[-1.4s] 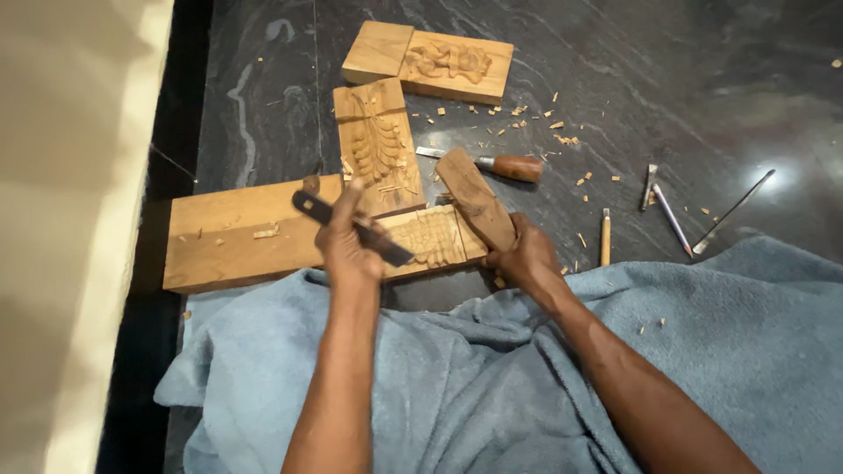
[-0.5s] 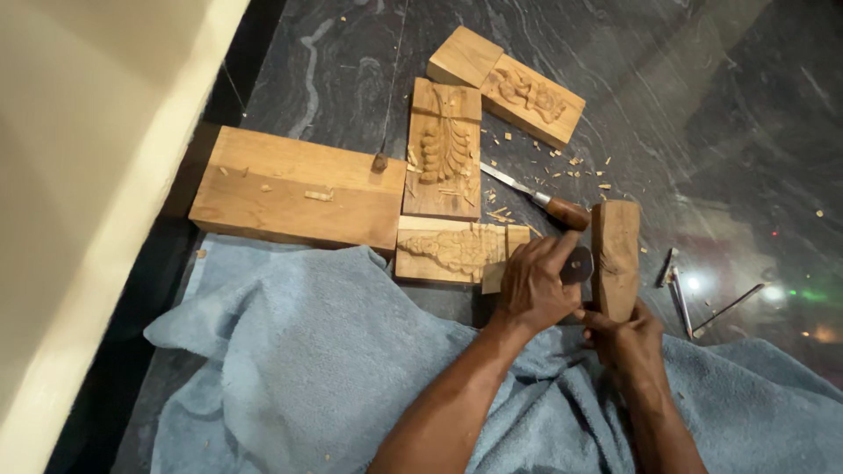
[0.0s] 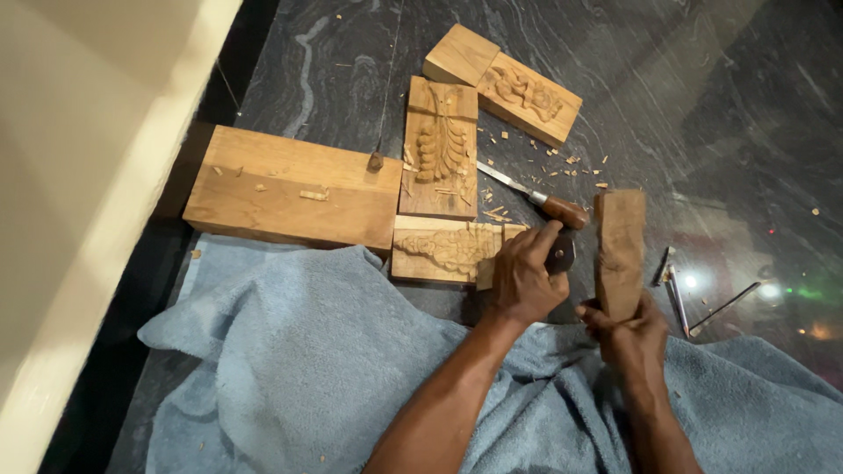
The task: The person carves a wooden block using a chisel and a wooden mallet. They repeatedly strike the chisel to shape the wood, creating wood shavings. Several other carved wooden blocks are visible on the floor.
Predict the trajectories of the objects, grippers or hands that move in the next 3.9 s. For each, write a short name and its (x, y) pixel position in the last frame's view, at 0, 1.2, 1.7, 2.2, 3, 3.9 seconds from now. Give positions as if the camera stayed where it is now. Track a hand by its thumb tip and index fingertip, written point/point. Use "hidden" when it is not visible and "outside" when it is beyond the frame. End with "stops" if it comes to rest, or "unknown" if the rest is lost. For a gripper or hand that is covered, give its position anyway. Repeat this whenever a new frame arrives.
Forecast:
wooden mallet: (619, 255) (617, 258) (665, 251) (649, 251) (675, 240) (570, 261)
wide flat metal blade: (540, 261) (512, 256) (545, 264) (531, 253) (528, 252) (346, 170)
left hand: (552, 260)/(557, 221) (549, 255)/(548, 212) (569, 260)/(565, 228) (550, 247)/(551, 217) (544, 257)/(548, 217) (397, 154)/(383, 140)
right hand: (583, 308)/(606, 292) (595, 311)/(657, 257) (616, 306)/(681, 261) (604, 307)/(668, 258) (622, 298)/(711, 247) (563, 309)/(591, 290)

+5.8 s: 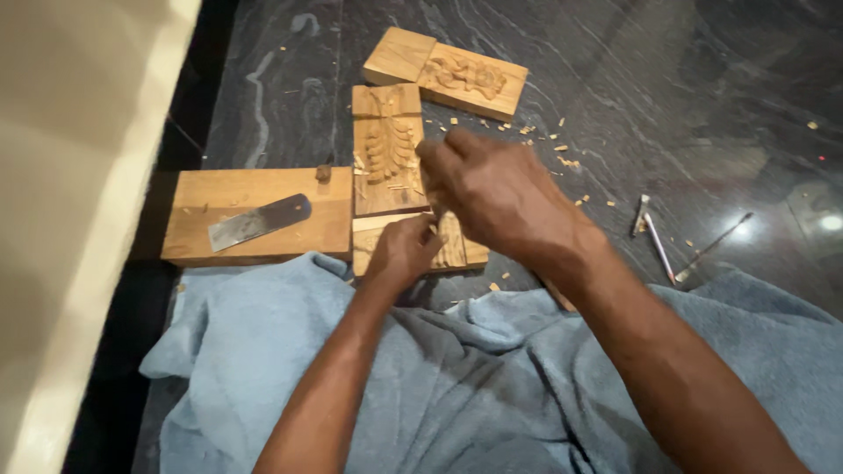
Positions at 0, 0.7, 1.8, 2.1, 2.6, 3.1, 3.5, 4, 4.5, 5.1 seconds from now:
wooden mallet: (558, 295) (558, 295) (558, 295) (528, 256) (525, 247) (526, 245) (547, 216) (539, 207) (481, 141) (517, 132)
chisel with brown wooden handle: (436, 204) (535, 192) (543, 184) stops
small metal chisel: (323, 174) (308, 187) (431, 228) (378, 216) (391, 220) (395, 220) (392, 220) (391, 222) (391, 222) (373, 221)
left hand: (432, 237)/(430, 226) (309, 190)/(294, 177) (454, 230)/(456, 224) (398, 223)/(400, 222) (412, 238)/(415, 234) (415, 237)/(416, 235) (413, 235)/(416, 233) (412, 236)/(414, 234) (416, 240)/(416, 237) (403, 235)/(404, 237)
right hand: (444, 179)/(442, 161) (572, 215)/(582, 208) (454, 245)/(455, 236) (507, 244)/(520, 219) (522, 274)/(544, 253) (517, 271)/(532, 254) (536, 255)/(551, 203) (529, 250)/(547, 189) (491, 217)/(510, 151) (504, 207)/(525, 158)

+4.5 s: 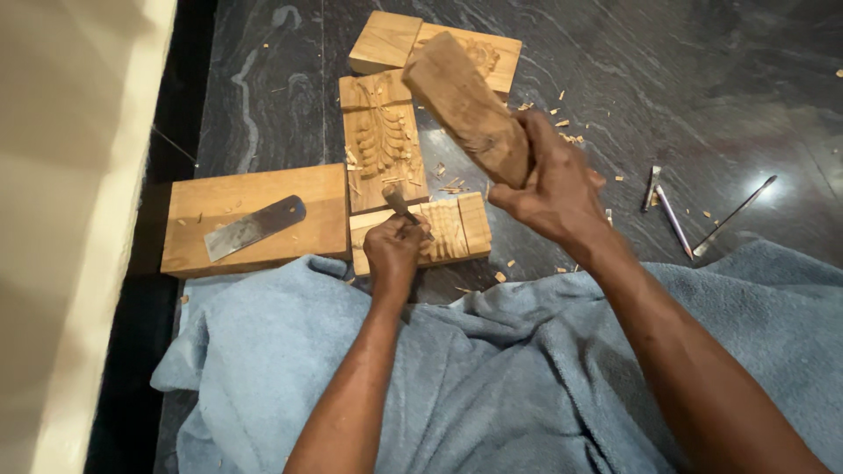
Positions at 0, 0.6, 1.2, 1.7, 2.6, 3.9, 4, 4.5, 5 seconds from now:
wooden mallet: (474, 116) (513, 101) (570, 132) (549, 135) (413, 154) (460, 114) (481, 108) (505, 91) (463, 82)
small metal chisel: (402, 208) (383, 209) (399, 206) (404, 207) (408, 207) (397, 209) (386, 208) (400, 208) (408, 207)
right hand: (498, 196)/(515, 123) (511, 184)/(532, 129) (553, 195)/(566, 153) (536, 202)/(554, 155) (477, 160)/(437, 113) (498, 165)/(486, 95) (516, 168)/(517, 92) (536, 158)/(543, 75) (506, 144)/(505, 58)

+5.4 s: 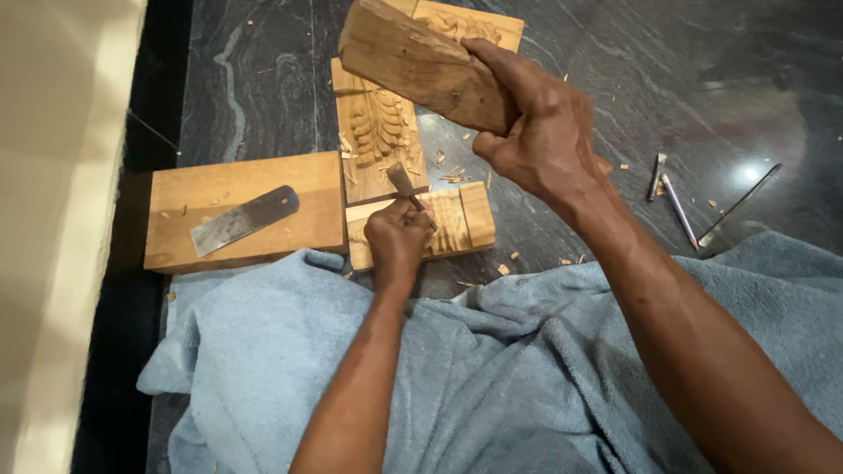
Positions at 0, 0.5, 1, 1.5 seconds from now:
wooden mallet: (432, 68) (410, 114) (406, 148) (413, 156)
right hand: (485, 132)/(472, 41) (475, 138)/(430, 79) (465, 136)/(425, 94) (501, 160)/(466, 120)

